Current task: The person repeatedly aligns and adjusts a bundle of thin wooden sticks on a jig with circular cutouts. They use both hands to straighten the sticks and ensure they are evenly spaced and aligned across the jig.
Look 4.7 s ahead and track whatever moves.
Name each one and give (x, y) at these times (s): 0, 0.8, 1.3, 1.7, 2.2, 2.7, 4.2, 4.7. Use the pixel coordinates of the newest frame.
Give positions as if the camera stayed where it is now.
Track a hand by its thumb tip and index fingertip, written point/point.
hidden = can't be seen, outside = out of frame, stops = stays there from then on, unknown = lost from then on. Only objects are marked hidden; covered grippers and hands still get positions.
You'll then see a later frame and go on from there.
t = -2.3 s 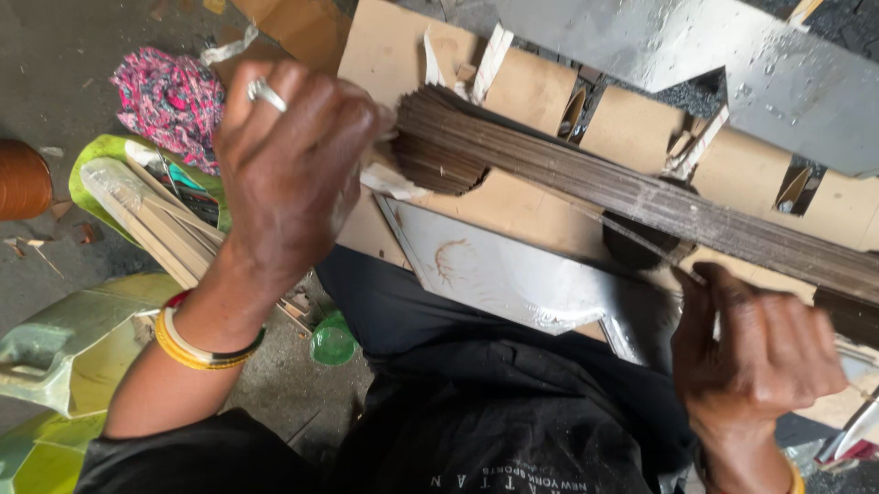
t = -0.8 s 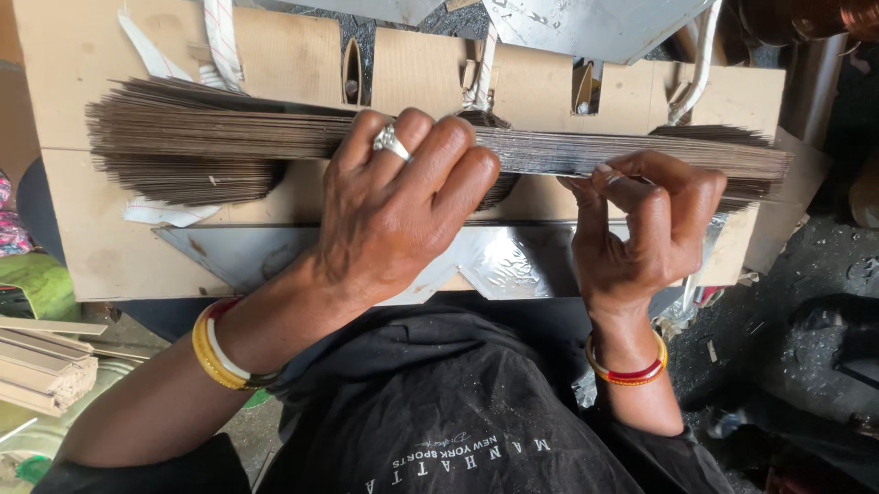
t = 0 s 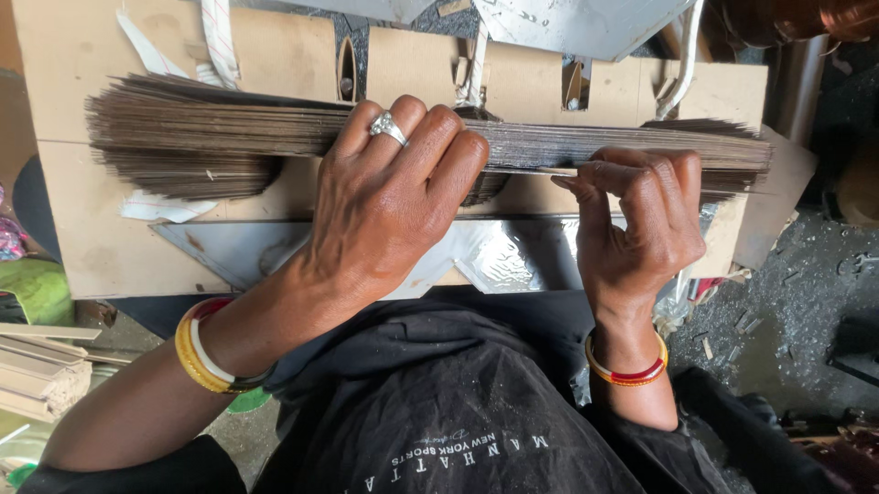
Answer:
left hand: (454, 151)/(457, 152) (458, 143)/(457, 146) (451, 142)/(456, 142) (445, 146)/(443, 154) (367, 173)/(420, 42) (402, 171)/(428, 73) (431, 285)/(418, 212) (441, 284)/(420, 211)
right hand: (570, 171)/(591, 174) (573, 161)/(594, 174) (567, 165)/(589, 175) (580, 156)/(588, 172) (569, 177)/(604, 93) (577, 168)/(603, 102) (477, 280)/(500, 211) (474, 271)/(505, 207)

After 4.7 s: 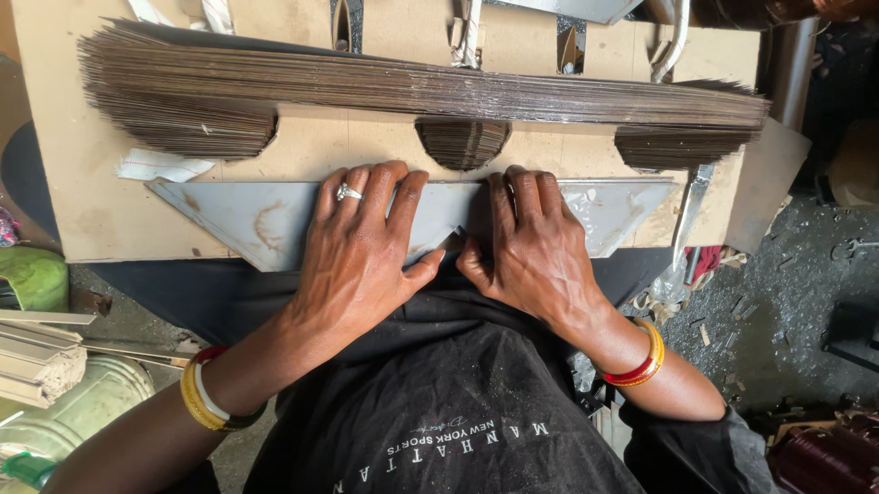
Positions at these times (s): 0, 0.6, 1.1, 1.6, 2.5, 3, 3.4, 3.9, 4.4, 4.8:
thin notched steel sheet: (450, 206) (478, 211) (533, 184) (600, 128) (625, 118) (638, 132) (635, 134) (606, 129) (606, 129) (603, 137)
left hand: (438, 254)/(416, 177) (418, 253)/(433, 212) (423, 212)/(441, 187) (501, 136)/(531, 106) (517, 128)/(569, 99) (481, 140)/(541, 114) (482, 134)/(554, 111) (471, 147)/(535, 109) (480, 140)/(556, 108) (504, 126)/(562, 113)
right hand: (471, 243)/(501, 176) (484, 250)/(516, 212) (733, 202)/(703, 196) (812, 154)/(800, 144) (843, 150)/(827, 137) (821, 149)/(819, 139) (842, 133)/(851, 119) (719, 156)/(739, 142) (718, 158)/(725, 160) (715, 157)/(721, 163)

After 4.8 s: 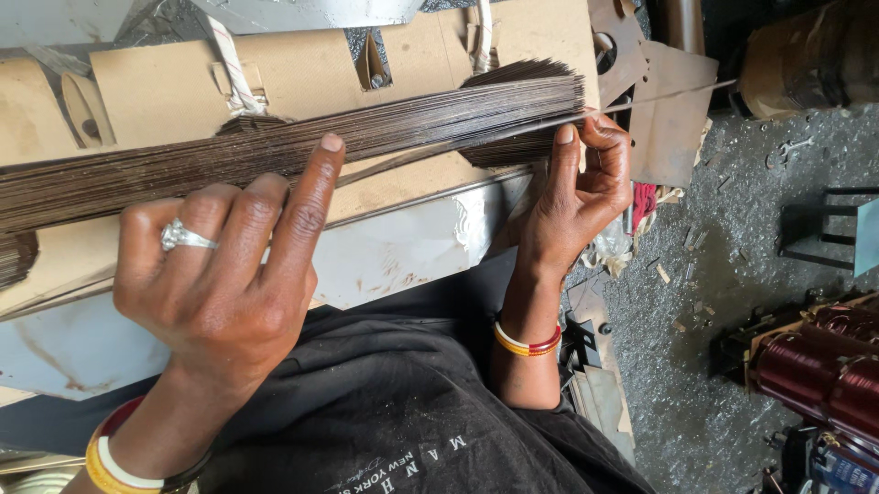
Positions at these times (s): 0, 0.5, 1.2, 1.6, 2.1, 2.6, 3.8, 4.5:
thin notched steel sheet: (385, 165) (377, 151) (301, 174) (308, 177) (300, 166) hidden hidden hidden
thin notched steel sheet: (332, 257) (332, 257) (332, 257) (332, 257) (332, 257) (332, 257) (331, 230) (311, 237)
left hand: (274, 178)/(329, 150) (289, 158)/(330, 126) (209, 157)/(199, 189) (208, 153)/(208, 184) (221, 164)/(218, 178) (247, 186)/(197, 49) (295, 306)/(236, 232) (66, 316)/(55, 299)
right hand: (566, 127)/(574, 132) (634, 124)/(716, 93) (616, 90)/(610, 88) (619, 96)/(608, 96) (612, 95)/(600, 94) (442, 195)/(431, 18) (332, 289)/(328, 207) (408, 238)/(413, 220)

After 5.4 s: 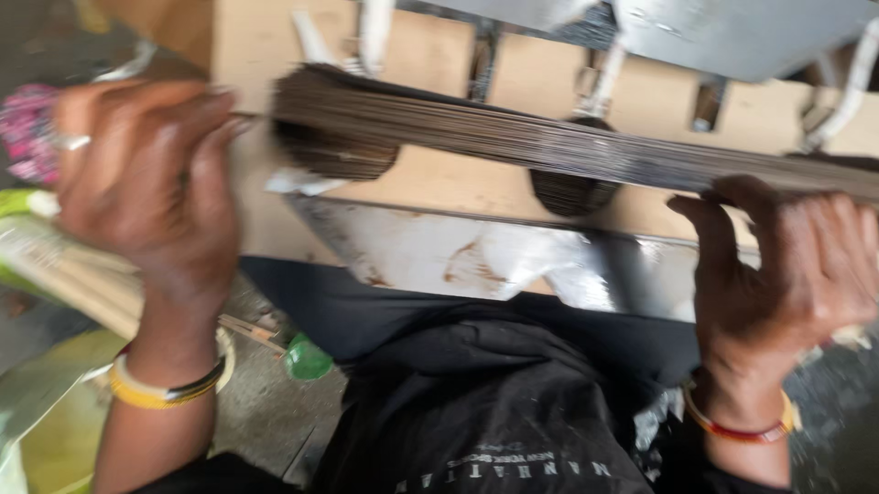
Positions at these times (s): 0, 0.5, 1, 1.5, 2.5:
thin notched steel sheet: (549, 165) (571, 179) (615, 191) (603, 178) hidden
left hand: (221, 133)/(231, 125) (495, 185)/(507, 131) (596, 162)/(591, 165) (521, 158)/(596, 74) (531, 296)/(540, 210)
right hand: (677, 207)/(710, 195) (702, 198)/(737, 218) (714, 204)/(735, 223) (684, 198)/(777, 135) (581, 293)/(623, 237)

